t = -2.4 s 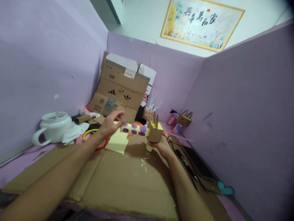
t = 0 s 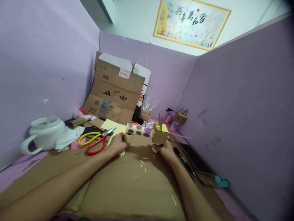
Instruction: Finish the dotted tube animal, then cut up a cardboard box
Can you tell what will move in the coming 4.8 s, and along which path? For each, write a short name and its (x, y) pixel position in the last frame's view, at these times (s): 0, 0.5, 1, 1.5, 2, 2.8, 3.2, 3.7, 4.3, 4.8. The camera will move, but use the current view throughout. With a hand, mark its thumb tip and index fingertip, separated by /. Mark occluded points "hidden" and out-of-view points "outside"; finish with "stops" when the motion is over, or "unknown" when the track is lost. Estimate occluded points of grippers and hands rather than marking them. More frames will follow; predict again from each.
left hand: (129, 144)/(127, 140) (128, 146)/(128, 138) (124, 148)/(121, 142) (128, 144)/(126, 134) (132, 142)/(129, 137) (131, 144)/(129, 139) (131, 144)/(128, 139) (131, 146)/(129, 140) (127, 149)/(128, 138) (126, 148)/(127, 137)

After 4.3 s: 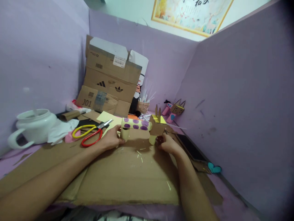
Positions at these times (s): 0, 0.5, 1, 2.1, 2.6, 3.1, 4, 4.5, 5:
purple-dotted tube animal with cardboard head: (142, 125) (142, 125) hidden (141, 125) (142, 126) (142, 126) (142, 125) (131, 123) (131, 123)
short yellow cardboard tube: (124, 134) (125, 134) (125, 134) (124, 134) (124, 134) (124, 134) (125, 133) (125, 132) (132, 136)
left hand: (123, 141)/(125, 129) (122, 140)/(123, 129) (125, 138)/(126, 132) (126, 138)/(126, 132) (126, 137)/(125, 133) (126, 139)/(125, 132) (126, 138)/(126, 133) (127, 139)/(127, 133) (133, 143)/(131, 136)

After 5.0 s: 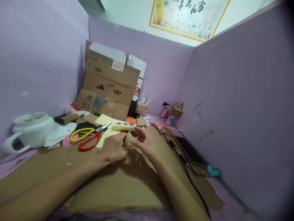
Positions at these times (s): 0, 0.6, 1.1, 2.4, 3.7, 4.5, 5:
short yellow cardboard tube: (130, 139) (134, 139) (139, 139) (130, 143) (127, 137) (124, 134) (122, 133)
colorful patterned hot glue gun: (158, 128) (158, 128) (158, 128) (158, 128) (160, 111) (147, 136) (142, 140)
left hand: (131, 146)/(130, 140) (135, 146)/(135, 141) (135, 150)/(131, 141) (137, 153)/(136, 146) (131, 146)/(128, 141) (126, 141)/(126, 137) (126, 140)/(125, 135)
right hand: (132, 139)/(134, 128) (136, 140)/(139, 128) (132, 140)/(137, 133) (133, 143)/(129, 136) (158, 116)/(165, 113) (143, 146)/(142, 141) (140, 148)/(139, 146)

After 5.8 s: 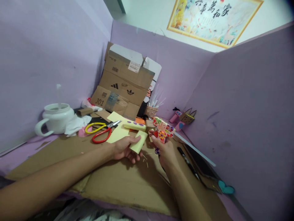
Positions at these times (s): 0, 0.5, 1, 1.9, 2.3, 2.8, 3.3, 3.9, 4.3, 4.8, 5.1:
short yellow cardboard tube: (138, 141) (141, 137) (136, 142) (132, 133) (131, 132) stops
colorful patterned hot glue gun: (163, 130) (162, 131) (162, 133) (163, 135) (157, 138) (150, 142) stops
left hand: (142, 137)/(143, 146) (143, 142)/(141, 132) (135, 146)/(141, 134) (135, 141)/(137, 136) unknown
right hand: (152, 136)/(154, 131) (151, 136)/(154, 131) (150, 138)/(153, 133) (154, 143)/(153, 137) (149, 150)/(148, 140) (144, 154)/(144, 151) (143, 154)/(145, 153) (143, 154)/(143, 150) (143, 155)/(145, 153) (143, 154)/(146, 154) (145, 153)/(147, 153)

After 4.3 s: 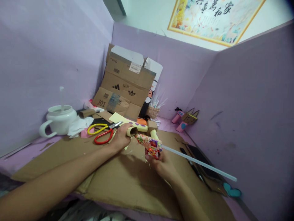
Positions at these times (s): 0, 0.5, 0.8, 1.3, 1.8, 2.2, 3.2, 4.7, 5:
short yellow cardboard tube: (132, 131) (132, 131) (132, 132) (132, 132) (132, 133) (133, 134) (135, 136) stops
left hand: (129, 134)/(135, 130) (128, 135)/(135, 130) (128, 134)/(135, 129) (128, 135)/(136, 130) (129, 135)/(136, 131) (130, 136)/(136, 131) (133, 138)/(138, 134) (131, 140)/(139, 135) (130, 140)/(139, 135)
right hand: (145, 156)/(147, 155) (146, 155)/(148, 156) (147, 154)/(149, 155) stops

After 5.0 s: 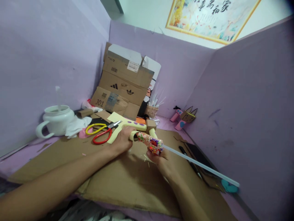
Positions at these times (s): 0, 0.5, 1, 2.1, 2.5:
colorful patterned hot glue gun: (151, 142) (150, 144) (156, 139) (150, 142) (150, 143)
right hand: (148, 153)/(150, 154) (148, 153)/(147, 151) (150, 149)/(149, 141) (146, 154)/(148, 153) (147, 155)/(148, 155)

